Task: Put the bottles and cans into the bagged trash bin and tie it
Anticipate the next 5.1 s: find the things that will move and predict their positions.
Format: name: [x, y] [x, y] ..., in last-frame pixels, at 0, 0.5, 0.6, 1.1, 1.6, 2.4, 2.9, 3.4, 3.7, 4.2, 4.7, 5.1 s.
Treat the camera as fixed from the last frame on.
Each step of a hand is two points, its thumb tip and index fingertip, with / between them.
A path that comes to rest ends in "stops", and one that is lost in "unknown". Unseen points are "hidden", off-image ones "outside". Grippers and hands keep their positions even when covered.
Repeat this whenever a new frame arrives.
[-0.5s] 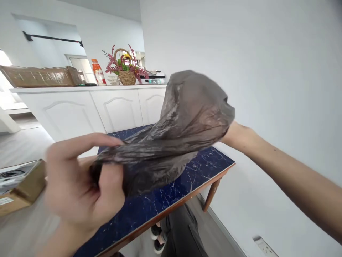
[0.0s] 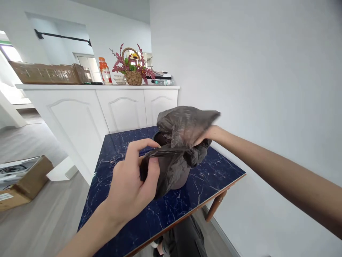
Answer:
mauve plastic trash bin: [179, 177] [179, 177] [179, 177] [179, 177] [179, 177] [179, 177] [179, 177] [182, 161] [191, 160] [215, 146] [222, 145] [222, 145]
empty black bin liner: [176, 146] [164, 144] [164, 145] [170, 133] [171, 139] [179, 143] [181, 155] [180, 156] [191, 154] [217, 142] [225, 140] [225, 140]
left hand: [153, 159]/[156, 148] [146, 152]/[144, 146] [143, 150]/[140, 144] [135, 133]/[132, 127] [150, 147]/[150, 150] [152, 163]/[152, 166] [157, 181]/[158, 176] [176, 171]/[157, 143] [149, 174]/[145, 163] [149, 186]/[146, 176] stops

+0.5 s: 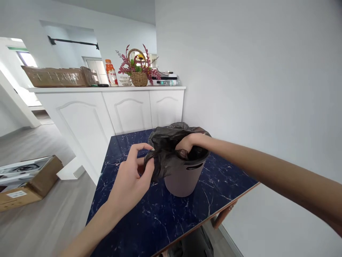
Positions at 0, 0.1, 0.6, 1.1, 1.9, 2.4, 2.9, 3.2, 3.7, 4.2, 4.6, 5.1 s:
mauve plastic trash bin: [183, 170] [183, 170] [183, 170] [183, 170] [183, 170] [183, 170] [189, 166] [199, 164] [226, 150] [233, 148] stops
empty black bin liner: [172, 148] [173, 150] [179, 137] [179, 142] [189, 148] [191, 161] [188, 161] [200, 158] [227, 145] [238, 143] stops
left hand: [154, 159]/[152, 152] [151, 157]/[148, 149] [142, 138]/[138, 132] [156, 150]/[156, 154] [160, 171]/[160, 174] [165, 190]/[167, 185] [185, 179]/[164, 146] [155, 179]/[151, 166] [155, 191]/[152, 180] [154, 191]/[153, 180] [154, 191]/[154, 181] [155, 189]/[156, 179]
right hand: [171, 156]/[171, 152] [174, 151]/[173, 151] [191, 123]/[198, 125] unknown

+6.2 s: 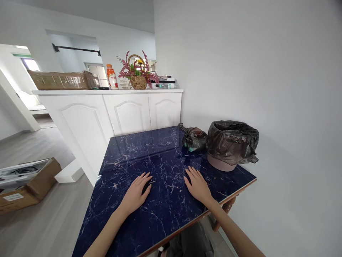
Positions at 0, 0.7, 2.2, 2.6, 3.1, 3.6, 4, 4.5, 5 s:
black bag of bottles and cans: [193, 139] [193, 139] [193, 139] [193, 139] [193, 139] [193, 139] [193, 139] [193, 138] [182, 144]
left hand: [151, 186]/[153, 177] [151, 186]/[153, 177] [152, 185]/[154, 176] [152, 185]/[154, 176] [152, 185]/[154, 176] [156, 190]/[162, 183] [155, 188]/[160, 189] [153, 187]/[158, 191] [153, 187]/[157, 191]
right hand: [185, 178]/[185, 169] [186, 177]/[186, 169] [186, 177]/[186, 168] [186, 176]/[185, 168] [186, 176]/[185, 168] [186, 177]/[185, 169] [190, 157]/[190, 151] [188, 145]/[189, 140] [180, 158]/[182, 151]

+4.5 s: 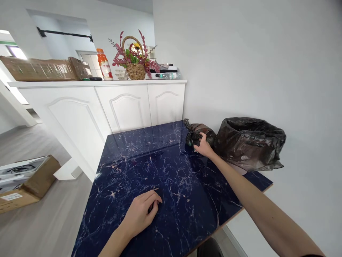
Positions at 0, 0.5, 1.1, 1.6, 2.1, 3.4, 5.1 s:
black bag of bottles and cans: [200, 137] [189, 146] [172, 187] [170, 186] [169, 191] [172, 200] [166, 205]
left hand: [157, 200]/[162, 204] [157, 201]/[162, 205] [154, 198]/[154, 196] [137, 185]/[136, 193] [143, 194]/[145, 190] [175, 254]/[177, 255] unknown
right hand: [193, 144]/[194, 138] [185, 160]/[188, 152] [170, 212]/[173, 215] [200, 199]/[200, 207] [190, 203]/[188, 202] [203, 182]/[200, 181] [201, 185]/[199, 185]

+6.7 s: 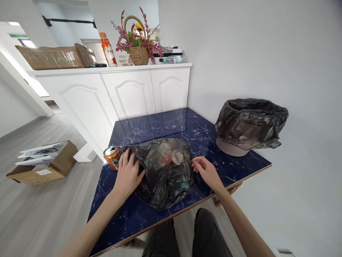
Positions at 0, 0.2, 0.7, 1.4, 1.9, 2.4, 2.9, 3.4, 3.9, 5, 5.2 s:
clear bottle with teal cap: hidden hidden hidden [88, 169] [95, 165] stops
orange soda can: [170, 158] [170, 158] [170, 158] [170, 158] [170, 158] [170, 158] [160, 183] [111, 194] hidden [86, 197] [90, 193]

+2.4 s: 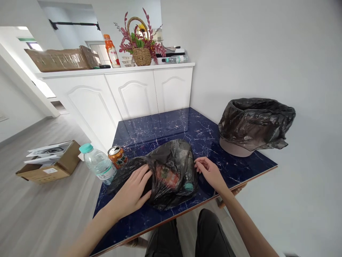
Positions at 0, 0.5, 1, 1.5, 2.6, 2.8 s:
orange soda can: [167, 176] [162, 183] [119, 194] hidden [97, 194] [103, 190]
left hand: [151, 187]/[156, 174] [152, 189]/[151, 184] [108, 202]/[102, 174] unknown

